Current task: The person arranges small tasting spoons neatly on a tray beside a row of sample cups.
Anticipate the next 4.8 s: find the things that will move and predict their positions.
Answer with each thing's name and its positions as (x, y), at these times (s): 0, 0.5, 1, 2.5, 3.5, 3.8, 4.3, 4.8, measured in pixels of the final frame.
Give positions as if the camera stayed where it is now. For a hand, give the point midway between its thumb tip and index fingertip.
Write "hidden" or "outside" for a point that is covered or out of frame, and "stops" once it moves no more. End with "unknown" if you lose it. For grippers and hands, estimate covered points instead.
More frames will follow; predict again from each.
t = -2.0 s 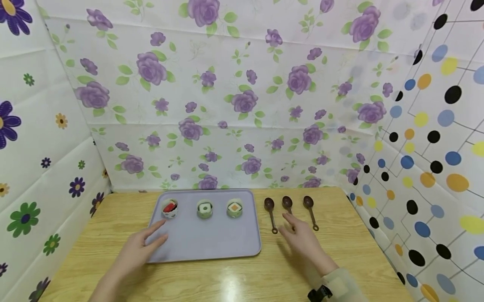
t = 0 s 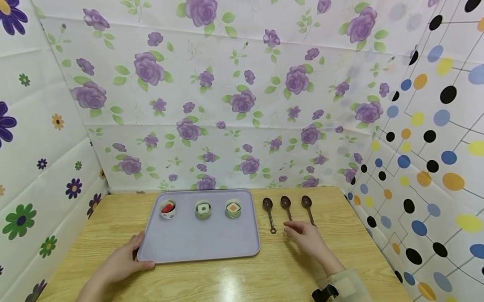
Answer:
right hand: (281, 223) (287, 220) (307, 208) (306, 212) (306, 213) stops

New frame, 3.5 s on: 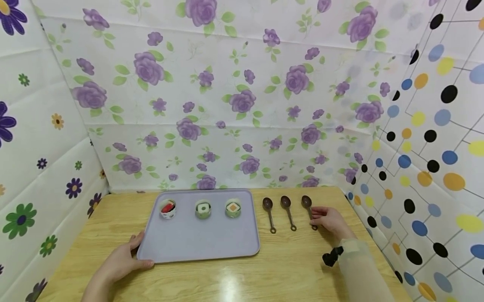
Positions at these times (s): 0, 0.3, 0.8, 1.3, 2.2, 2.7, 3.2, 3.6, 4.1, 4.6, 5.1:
small brown spoon: (309, 211) (309, 212) (309, 212) (308, 211) (311, 210) (312, 210) (313, 209) (306, 208) (274, 210) (240, 218) (206, 220)
right hand: (306, 213) (306, 214) (306, 215) (306, 216) (307, 214) (307, 214) (307, 213) (300, 211) (270, 214) (238, 223) (204, 225)

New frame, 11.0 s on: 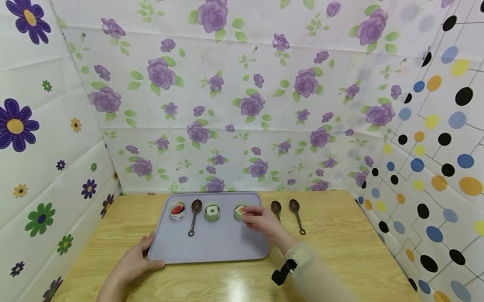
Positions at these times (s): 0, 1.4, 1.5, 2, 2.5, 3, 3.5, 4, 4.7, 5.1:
right hand: (240, 211) (298, 209) (298, 210) (297, 214) (295, 216) stops

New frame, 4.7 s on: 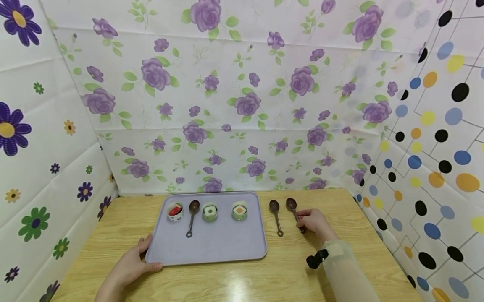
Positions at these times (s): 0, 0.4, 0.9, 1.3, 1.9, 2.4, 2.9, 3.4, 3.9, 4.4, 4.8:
small brown spoon: (295, 215) (295, 215) (296, 214) (300, 211) (303, 209) (307, 207) (304, 207) (296, 208) (283, 210) (270, 213) (262, 215)
right hand: (293, 217) (293, 217) (293, 217) (296, 214) (297, 212) (301, 209) (298, 210) (291, 211) (277, 214) (266, 217) (258, 219)

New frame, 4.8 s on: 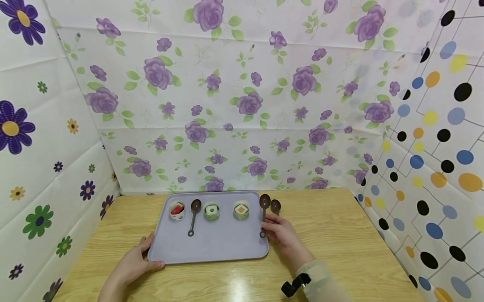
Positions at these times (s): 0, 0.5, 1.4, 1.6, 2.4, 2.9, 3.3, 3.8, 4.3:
small brown spoon: (264, 214) (252, 216) (235, 219) (232, 217) (226, 215) stops
right hand: (259, 218) (248, 220) (232, 222) (229, 220) (223, 218) stops

